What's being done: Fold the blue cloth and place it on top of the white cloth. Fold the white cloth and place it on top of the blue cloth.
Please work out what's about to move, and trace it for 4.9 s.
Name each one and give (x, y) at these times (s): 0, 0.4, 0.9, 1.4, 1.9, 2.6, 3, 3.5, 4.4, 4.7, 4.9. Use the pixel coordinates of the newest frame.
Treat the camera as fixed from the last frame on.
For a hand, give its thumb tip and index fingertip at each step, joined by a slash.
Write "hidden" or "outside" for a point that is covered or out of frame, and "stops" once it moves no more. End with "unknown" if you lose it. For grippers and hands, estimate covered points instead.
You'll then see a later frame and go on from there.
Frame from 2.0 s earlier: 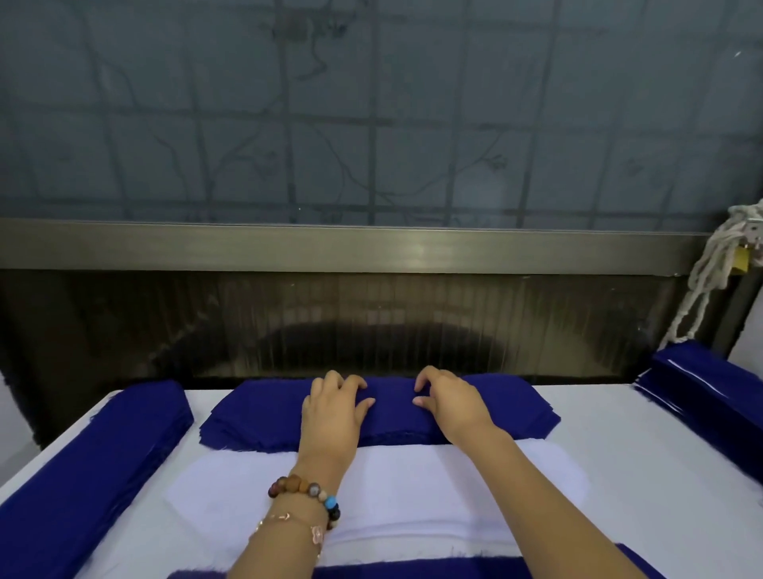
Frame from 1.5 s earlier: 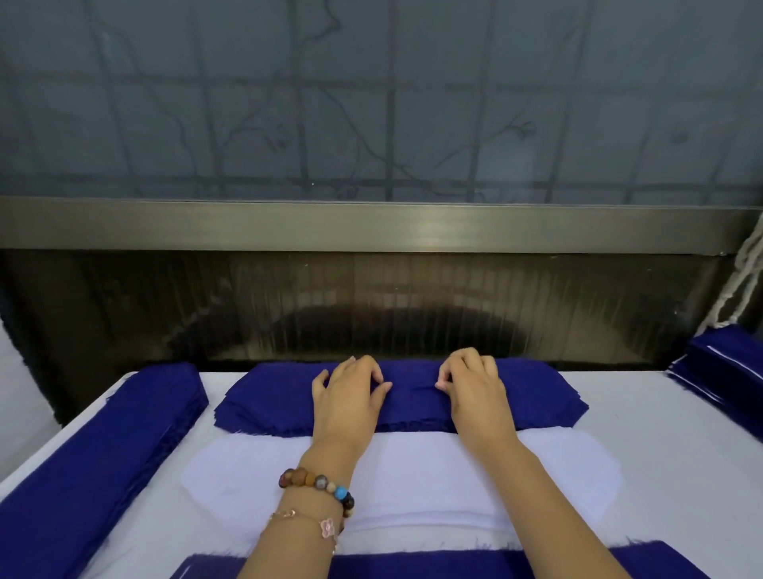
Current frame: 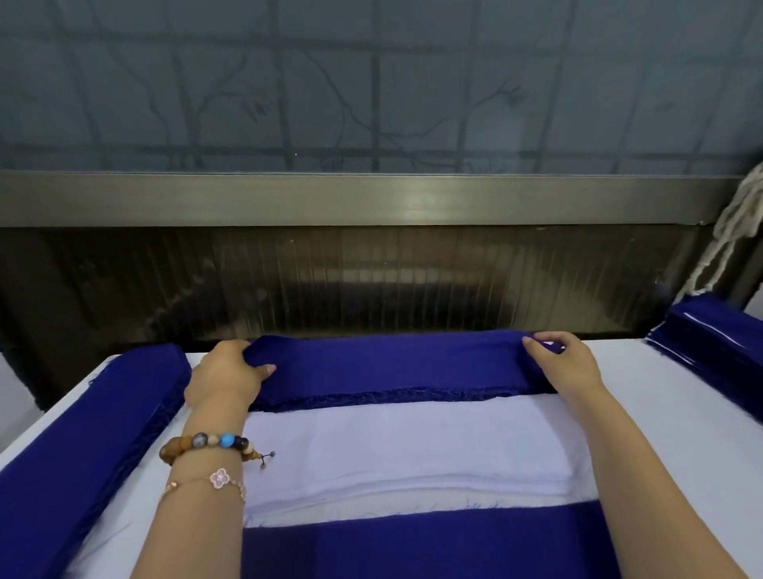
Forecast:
blue cloth strip: (396, 362) (397, 361) (403, 345) (435, 523) (428, 565) (427, 572) (429, 573) (431, 576) outside stops
left hand: (270, 361)/(251, 344) (255, 350)/(239, 356) (207, 310)/(199, 309) (203, 501)/(198, 521) (182, 543)/(195, 504) (179, 549)/(193, 517) (180, 552)/(197, 534) (173, 548)/(196, 539) (158, 526)/(174, 491) (311, 451)/(321, 408) (384, 431)/(389, 418)
right hand: (525, 339)/(536, 338) (548, 344)/(531, 336) (619, 330)/(603, 301) (687, 499)/(639, 455) (683, 528)/(630, 482) (664, 522)/(628, 500) (671, 530)/(634, 508) (688, 523)/(646, 503) (694, 512)/(657, 488) (531, 450)/(506, 419) (442, 421)/(425, 400)

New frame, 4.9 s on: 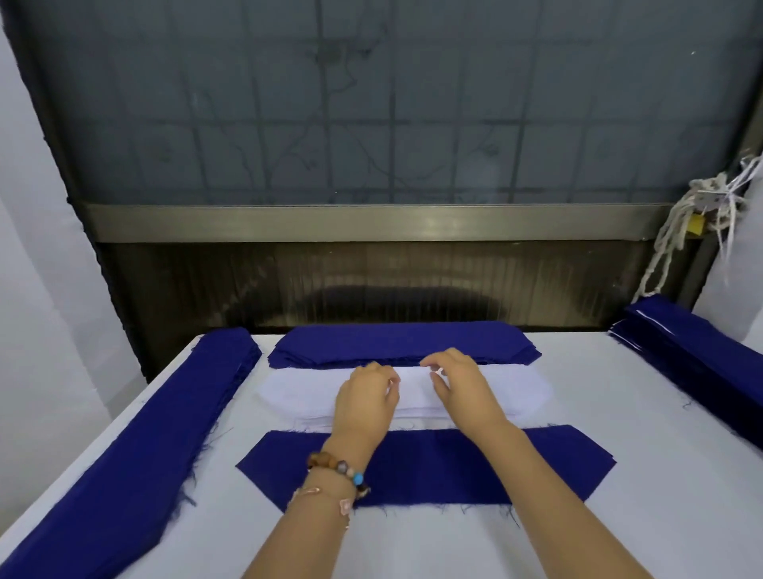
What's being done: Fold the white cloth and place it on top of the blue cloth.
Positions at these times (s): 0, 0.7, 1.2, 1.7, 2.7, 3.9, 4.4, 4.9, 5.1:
white cloth strip: (409, 389) (408, 391) (408, 390) (407, 389) (415, 387) (418, 394) (418, 448) stops
left hand: (393, 377)/(397, 371) (396, 380)/(391, 386) (396, 383)/(395, 368) (392, 389)/(398, 382) (306, 383)/(302, 377) (285, 370)/(283, 384) (270, 428)/(261, 454) (269, 424)/(267, 430) (264, 424)/(265, 432)
right hand: (433, 372)/(422, 360) (426, 381)/(427, 371) (430, 387)/(421, 378) (416, 388)/(409, 373) (530, 375)/(534, 383) (554, 381)/(568, 382) (572, 431)/(587, 446) (573, 432)/(578, 436) (572, 431)/(575, 438)

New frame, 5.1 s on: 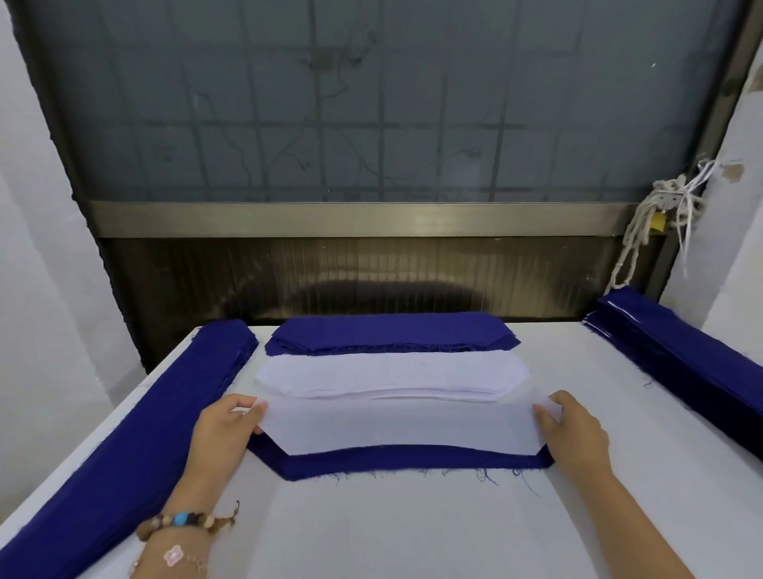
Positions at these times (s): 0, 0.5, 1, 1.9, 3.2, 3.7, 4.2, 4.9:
left hand: (263, 403)/(264, 410) (261, 423)/(257, 408) (257, 423)/(260, 403) (294, 366)/(272, 360) (267, 358)/(286, 360) (270, 360)/(283, 353) (269, 351)/(274, 358) (271, 366)/(275, 379)
right hand: (543, 407)/(546, 413) (547, 410)/(548, 407) (562, 411)/(552, 397) (489, 364)/(496, 364) (488, 369)/(493, 350) (497, 358)/(501, 360) (501, 346)/(502, 326) (515, 361)/(496, 352)

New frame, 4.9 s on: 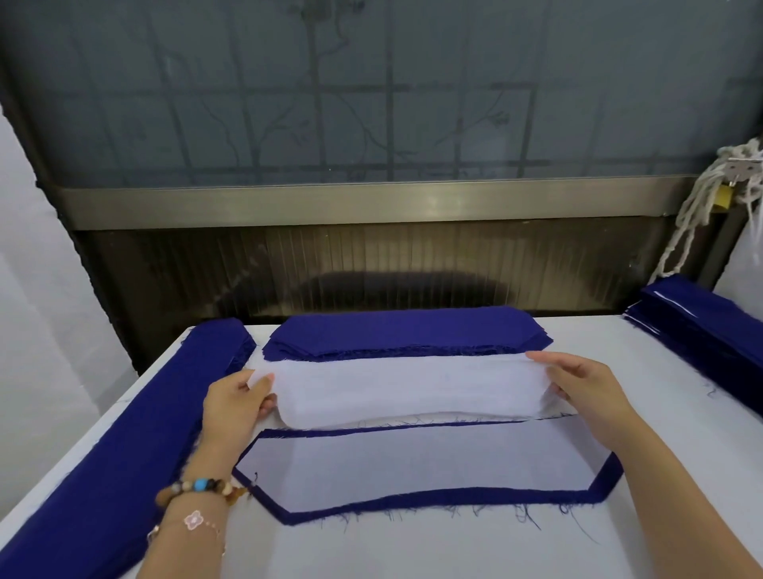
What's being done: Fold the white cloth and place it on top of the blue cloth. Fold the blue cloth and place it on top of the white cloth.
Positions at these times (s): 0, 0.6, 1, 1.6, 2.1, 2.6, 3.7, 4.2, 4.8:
white cloth strip: (405, 387) (408, 387) (418, 395) (426, 448) (423, 454) (423, 452) (426, 467) stops
left hand: (268, 376)/(273, 391) (269, 376)/(276, 369) (274, 378)/(279, 371) (279, 446)/(286, 438) (269, 448)/(267, 433) (252, 448)/(256, 429) (337, 397)/(330, 413) (410, 345)/(412, 333) (396, 316)/(389, 306)
right hand: (553, 367)/(530, 356) (550, 354)/(542, 346) (589, 382)/(572, 371) (606, 415)/(584, 405) (593, 432)/(574, 422) (601, 429)/(580, 420) (535, 388)/(523, 396) (423, 345)/(414, 317) (408, 314)/(415, 306)

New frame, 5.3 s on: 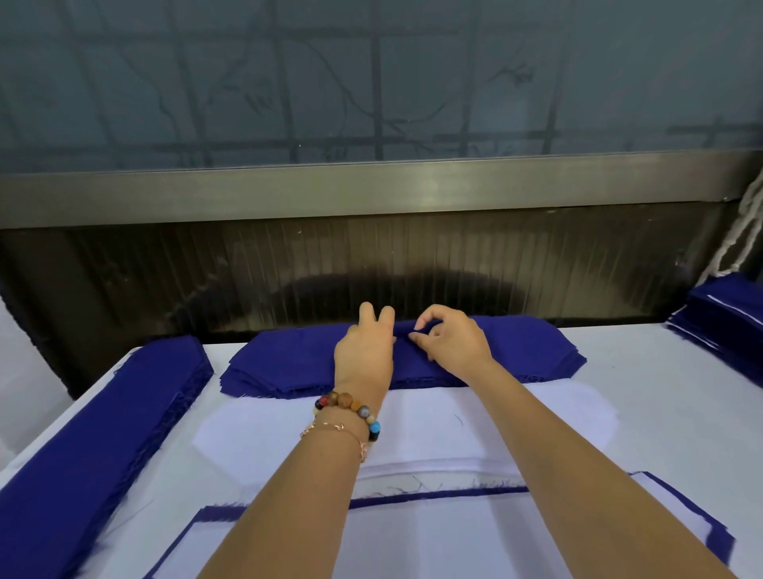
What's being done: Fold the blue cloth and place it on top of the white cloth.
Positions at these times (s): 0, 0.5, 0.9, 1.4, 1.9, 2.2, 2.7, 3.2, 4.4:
blue cloth strip: (403, 351) (407, 351) (408, 349) (398, 348) (404, 340) (412, 353) (433, 499) (438, 517) (429, 519)
left hand: (390, 334)/(384, 315) (396, 328)/(388, 321) (390, 328)/(382, 326) (295, 342)/(279, 330) (255, 324)/(249, 333) (233, 326)/(233, 337) (203, 488)/(190, 526) (187, 511)/(201, 510) (173, 529)/(176, 511)
right hand: (408, 330)/(418, 330) (412, 325)/(415, 330) (423, 335)/(434, 321) (497, 331)/(508, 319) (549, 321)/(557, 335) (591, 328)/(592, 343) (660, 463)/(682, 498) (687, 475)/(680, 499) (670, 493)/(662, 469)

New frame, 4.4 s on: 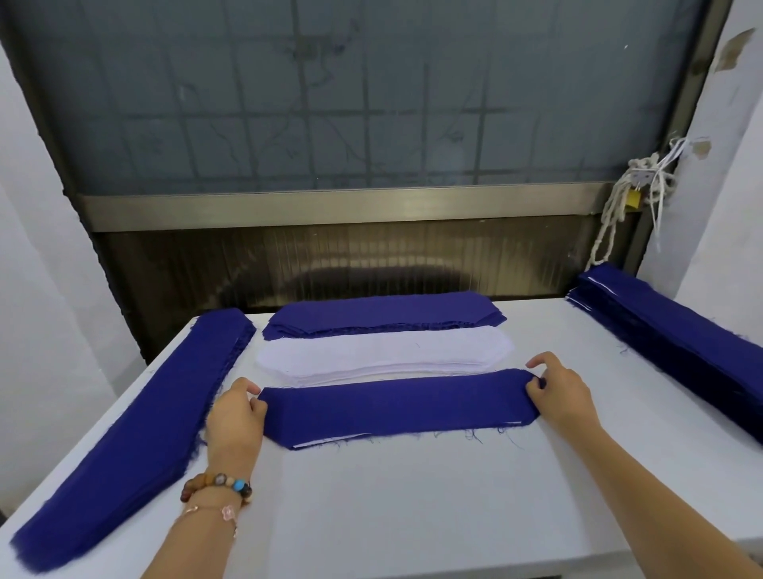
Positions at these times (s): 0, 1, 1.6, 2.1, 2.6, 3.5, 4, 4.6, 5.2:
left hand: (253, 400)/(252, 393) (281, 363)/(294, 344) (365, 296)/(361, 307) (365, 299)/(357, 294) (369, 299)/(369, 294) (365, 290)/(363, 293) (372, 296)/(370, 296) (380, 302)/(382, 294) (302, 308)/(293, 305)
right hand: (534, 379)/(531, 367) (505, 343)/(494, 337) (401, 302)/(403, 300) (395, 300)/(399, 292) (396, 299)/(399, 298) (398, 297)/(402, 300) (400, 297)/(400, 298) (396, 294)/(399, 294) (459, 298)/(469, 295)

